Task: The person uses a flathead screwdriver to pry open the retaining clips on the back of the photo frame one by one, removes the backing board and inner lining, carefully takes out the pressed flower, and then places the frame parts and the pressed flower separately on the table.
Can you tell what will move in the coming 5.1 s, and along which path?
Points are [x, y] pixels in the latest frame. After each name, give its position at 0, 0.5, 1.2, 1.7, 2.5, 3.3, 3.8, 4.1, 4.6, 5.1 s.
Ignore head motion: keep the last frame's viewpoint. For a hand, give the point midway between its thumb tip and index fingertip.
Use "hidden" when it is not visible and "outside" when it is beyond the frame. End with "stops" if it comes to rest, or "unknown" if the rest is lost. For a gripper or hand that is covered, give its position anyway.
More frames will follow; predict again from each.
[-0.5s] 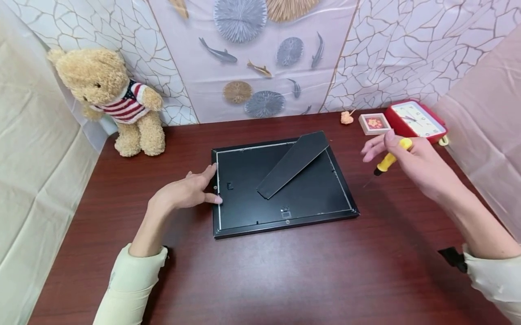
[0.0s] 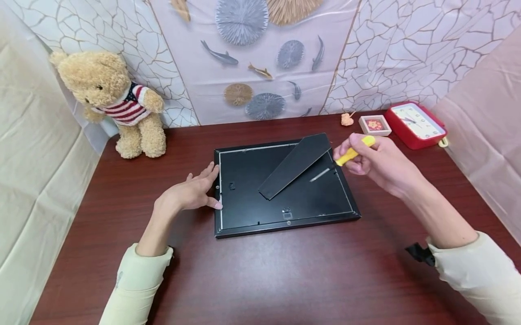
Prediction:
yellow-handled screwdriver: [344, 159] [311, 159] [279, 169] [252, 177] [242, 179] [234, 177] [228, 174] [225, 173] [217, 173] [213, 172]
right hand: [346, 150] [318, 145] [294, 164] [269, 172] [255, 175] [242, 174] [234, 171] [230, 173] [223, 174] [217, 172]

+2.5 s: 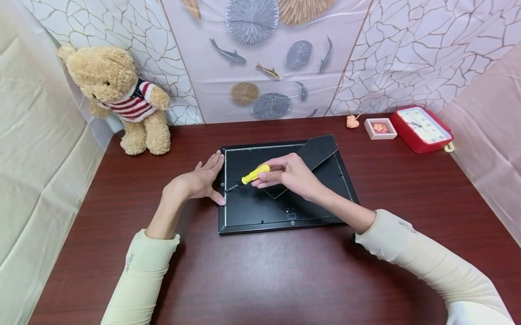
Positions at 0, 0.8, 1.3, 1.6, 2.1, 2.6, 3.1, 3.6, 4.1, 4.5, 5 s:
yellow-handled screwdriver: [247, 179] [240, 176] [234, 174] [231, 173] [223, 172] [219, 171] [265, 152] [351, 156] [378, 157] [397, 157] [364, 150]
right hand: [261, 175] [248, 173] [240, 171] [236, 173] [229, 173] [223, 171] [278, 149] [373, 163] unknown

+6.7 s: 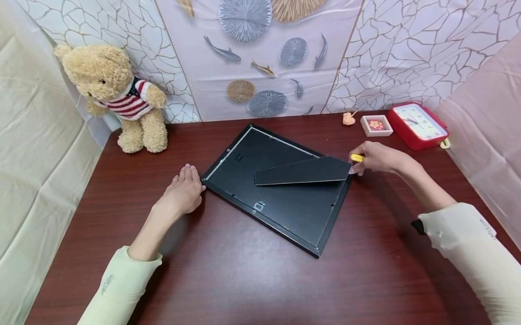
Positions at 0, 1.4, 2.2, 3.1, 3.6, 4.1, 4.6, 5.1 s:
yellow-handled screwdriver: [362, 160] [346, 212] [342, 180] [296, 150] [290, 149] [268, 151] [259, 151] [258, 151]
left hand: [204, 176] [231, 159] [242, 148] [242, 151] stops
right hand: [358, 170] [344, 231] [340, 198] [306, 147] [302, 146] [281, 149] [272, 149] [269, 148]

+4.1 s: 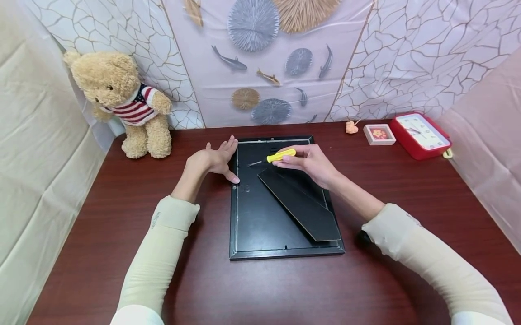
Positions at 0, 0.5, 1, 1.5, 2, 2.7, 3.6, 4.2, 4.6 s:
yellow-handled screwdriver: [273, 158] [264, 158] [262, 157] [259, 154] [256, 153] [251, 150] [239, 147] [255, 143] [317, 120]
right hand: [285, 156] [277, 156] [273, 155] [267, 154] [263, 152] [256, 149] [243, 147] [263, 140] [325, 110]

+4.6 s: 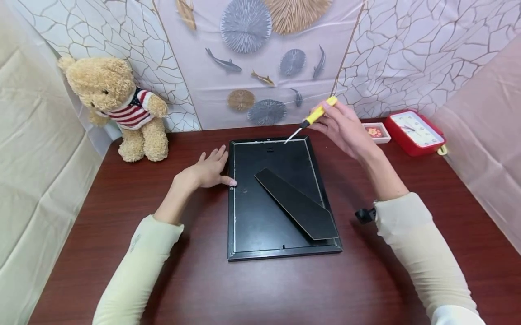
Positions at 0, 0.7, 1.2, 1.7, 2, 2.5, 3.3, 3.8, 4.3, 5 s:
yellow-handled screwdriver: [311, 119] [331, 144] [318, 137] [326, 141] [334, 146] [346, 159] [364, 184] [367, 197] [347, 189] [313, 173]
left hand: [237, 167] [248, 232] [248, 237] [246, 236] [241, 231] [226, 216] [212, 185] [216, 175] [230, 165] [235, 186]
right hand: [319, 110] [317, 138] [312, 137] [323, 144] [333, 151] [351, 164] [361, 187] [362, 204] unknown

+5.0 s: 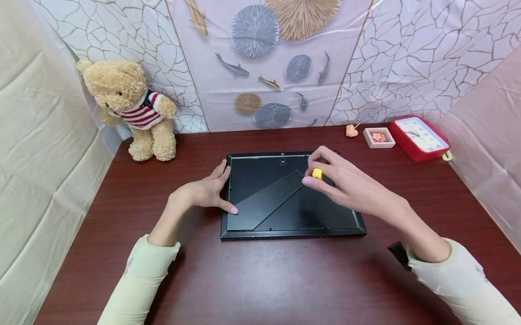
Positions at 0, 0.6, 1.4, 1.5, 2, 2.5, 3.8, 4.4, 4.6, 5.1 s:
yellow-handled screwdriver: [317, 174] [280, 171] [256, 180] [255, 181] [254, 180] [257, 182] [244, 174] [235, 171] [233, 169] [226, 166]
right hand: [312, 184] [291, 165] [266, 177] [266, 177] [263, 181] [267, 180] [248, 174] [237, 174] [235, 171] [229, 167]

